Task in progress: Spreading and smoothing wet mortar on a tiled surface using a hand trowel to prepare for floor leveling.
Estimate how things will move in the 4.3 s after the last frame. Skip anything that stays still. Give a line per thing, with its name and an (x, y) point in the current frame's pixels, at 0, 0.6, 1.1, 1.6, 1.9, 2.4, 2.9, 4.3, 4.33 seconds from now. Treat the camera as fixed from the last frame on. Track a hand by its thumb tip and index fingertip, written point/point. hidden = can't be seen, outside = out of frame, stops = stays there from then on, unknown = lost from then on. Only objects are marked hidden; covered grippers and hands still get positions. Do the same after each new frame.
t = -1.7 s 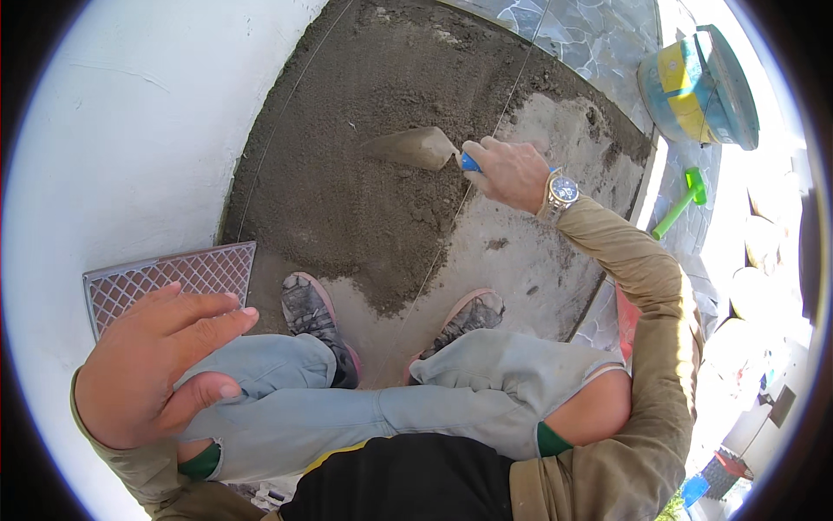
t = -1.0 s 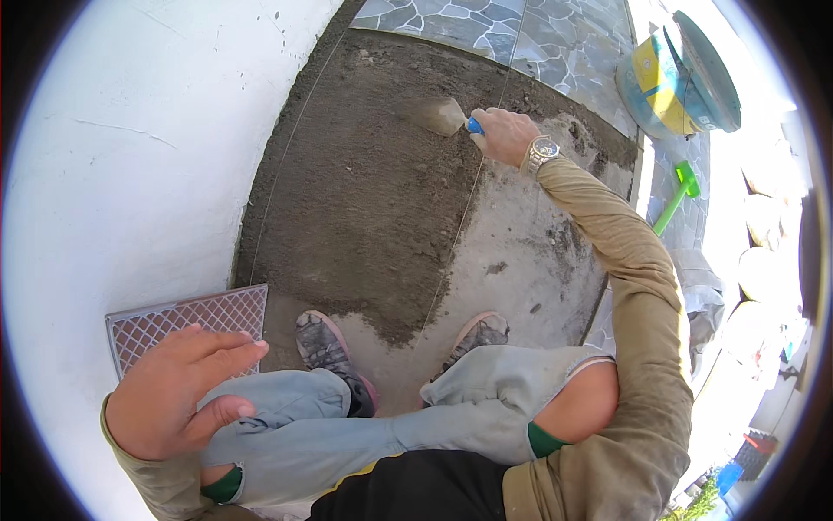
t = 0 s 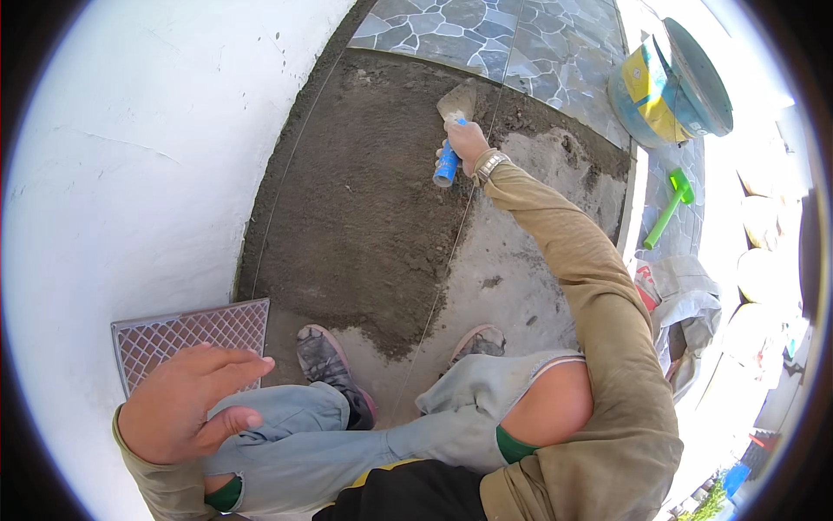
blue-handled pointed trowel: (457, 109) (396, 95) (394, 96) (361, 109) (405, 104) (357, 142) (362, 194) (362, 131) (356, 139)
left hand: (266, 426)/(263, 367) (245, 445)/(234, 396) (252, 427)/(245, 376) (260, 421)/(251, 374) (262, 430)/(256, 381) (267, 434)/(255, 385) (272, 436)/(261, 382) (253, 426)/(246, 374) (254, 425)/(247, 375)
right hand: (438, 125)/(443, 131) (391, 101)/(393, 110) (388, 109)/(392, 120) (366, 122)/(375, 121) (399, 119)/(409, 129) (377, 150)/(388, 161) (392, 198)/(399, 205) (385, 154)/(397, 145) (385, 153)/(397, 144)

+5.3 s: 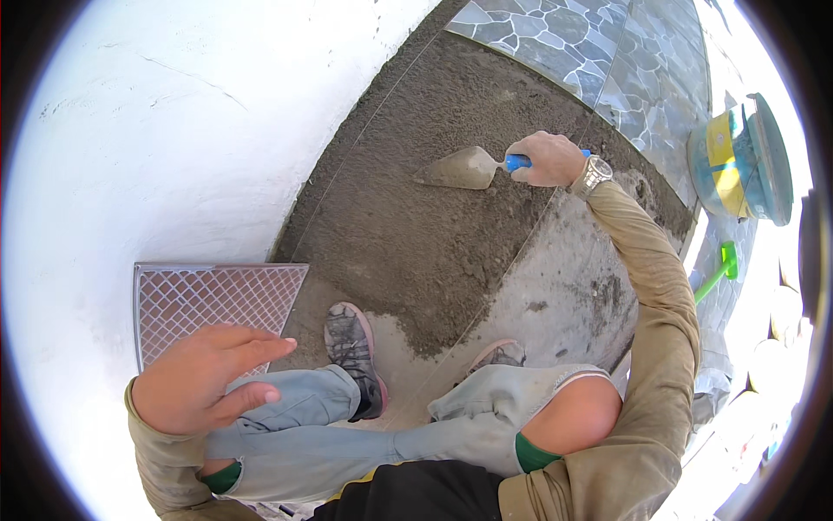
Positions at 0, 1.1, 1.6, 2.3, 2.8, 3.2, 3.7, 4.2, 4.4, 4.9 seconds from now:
blue-handled pointed trowel: (472, 168) (466, 64) (549, 118) (484, 69) (526, 93) (571, 141) (569, 144) (650, 147) (636, 140) (658, 167)
left hand: (283, 398)/(288, 346) (316, 397)/(320, 341) (340, 396)/(360, 345) (351, 448)/(379, 396) (350, 423)/(374, 368) (357, 406)/(390, 355) (358, 375)/(381, 325) (374, 363)/(408, 321) (377, 354)/(408, 313) (381, 352)/(412, 314)
right hand: (518, 166)/(515, 155) (482, 79)/(481, 77) (558, 142)/(561, 145) (500, 81)/(508, 85) (536, 110)/(543, 113) (574, 162)/(576, 181) (567, 174)/(577, 180) (664, 194)/(667, 181) (655, 180)/(655, 168) (668, 198)/(676, 200)

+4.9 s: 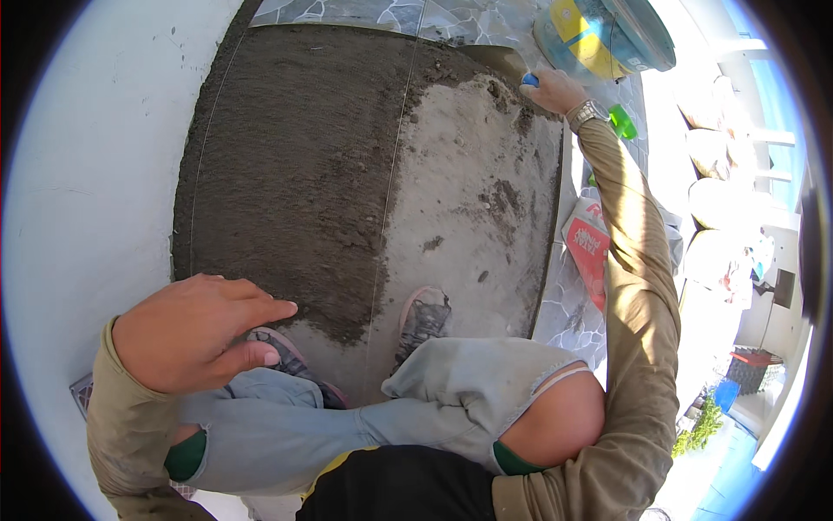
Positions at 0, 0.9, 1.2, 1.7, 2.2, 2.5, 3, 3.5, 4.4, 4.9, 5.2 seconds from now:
blue-handled pointed trowel: (505, 63) (564, 93) (602, 103) (573, 83) (539, 69) (535, 67) (486, 38) (503, 55) (538, 72) (515, 68) (554, 83)
left hand: (270, 363)/(283, 312) (266, 352)/(271, 304) (261, 371)/(275, 313) (261, 383)/(266, 321) (263, 390)/(271, 329) (256, 386)/(268, 323) (270, 385)/(275, 323) (240, 366)/(248, 311) (218, 371)/(223, 315) (250, 357)/(256, 303) (240, 362)/(246, 307)
right hand: (526, 86)/(538, 85) (576, 110)/(587, 106) (625, 134)/(626, 126) (599, 104)/(598, 101) (560, 73)/(561, 75) (567, 75)/(565, 72) (521, 56)/(520, 49) (523, 61)/(536, 58) (556, 85)/(569, 86) (535, 85)/(547, 87) (568, 109)/(579, 117)

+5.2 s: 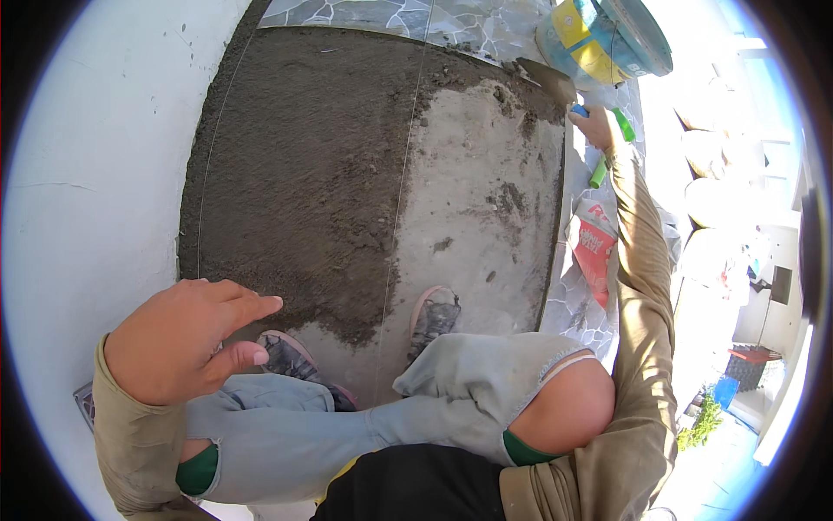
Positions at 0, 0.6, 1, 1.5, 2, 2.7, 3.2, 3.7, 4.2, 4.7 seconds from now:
blue-handled pointed trowel: (557, 89) (581, 121) (500, 64) (500, 56) (464, 50) (485, 47) (483, 45) (551, 71) (590, 101) (592, 104)
left hand: (264, 363)/(269, 307) (249, 367)/(248, 304) (279, 369)/(282, 308) (270, 369)/(272, 308) (265, 370)/(266, 305) (262, 359)/(266, 303) (268, 384)/(276, 321) (256, 355)/(258, 302) (269, 330)/(278, 280) (278, 335)/(281, 282)
right hand: (571, 113)/(581, 121) (580, 141)/(587, 145) (514, 93)/(523, 92) (531, 93)/(531, 82) (500, 82)/(497, 73) (519, 73)/(517, 66) (513, 71)/(514, 63) (575, 97)/(572, 88) (606, 119)/(607, 111) (607, 125)/(607, 115)

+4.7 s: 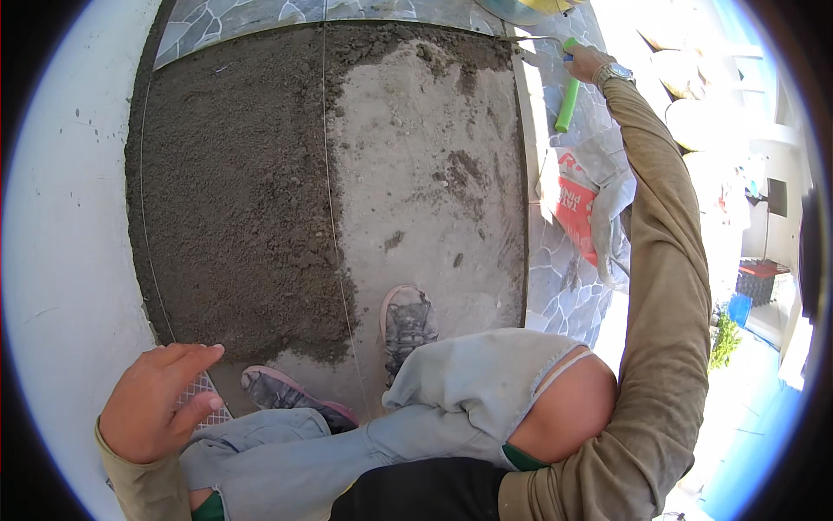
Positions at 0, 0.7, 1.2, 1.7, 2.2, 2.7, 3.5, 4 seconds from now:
blue-handled pointed trowel: (541, 39) (520, 186) (519, 106) (512, 102) (516, 107) (487, 135) (507, 87) (484, 123)
left hand: (223, 409)/(213, 355) (223, 430)/(210, 375) (214, 428)/(198, 373) (221, 440)/(204, 381) (222, 434)/(210, 379) (236, 437)/(228, 384) (224, 427)/(213, 373) (228, 441)/(213, 386)
right hand: (563, 60)/(561, 48) (506, 205)/(504, 214) (502, 115)/(500, 132) (498, 119)/(505, 122) (504, 115)/(504, 131) (479, 180)/(491, 175) (494, 85)/(499, 97) (486, 161)/(494, 163)

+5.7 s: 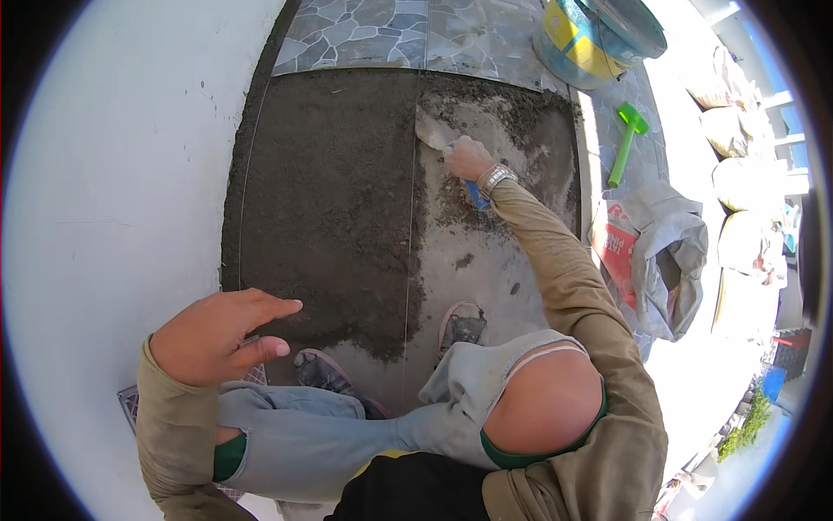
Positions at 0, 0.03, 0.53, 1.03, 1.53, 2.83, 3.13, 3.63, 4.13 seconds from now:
blue-handled pointed trowel: (436, 135) (435, 132) (465, 143) (447, 118) (449, 124) (536, 137) (565, 145) (610, 139) (515, 80)
left hand: (288, 352)/(294, 305) (286, 350)/(291, 304) (271, 349)/(278, 304) (278, 330)/(281, 292) (284, 352)/(292, 307) (283, 356)/(290, 320) (288, 372)/(296, 328) (271, 355)/(272, 314) (293, 325)/(300, 287)
right hand: (454, 159)/(456, 160) (450, 154)/(453, 154) (475, 158)/(473, 172) (451, 127)/(452, 142) (453, 153)/(456, 162) (539, 143)/(536, 153) (567, 186)/(577, 184) (610, 155)/(615, 151) (537, 106)/(538, 100)

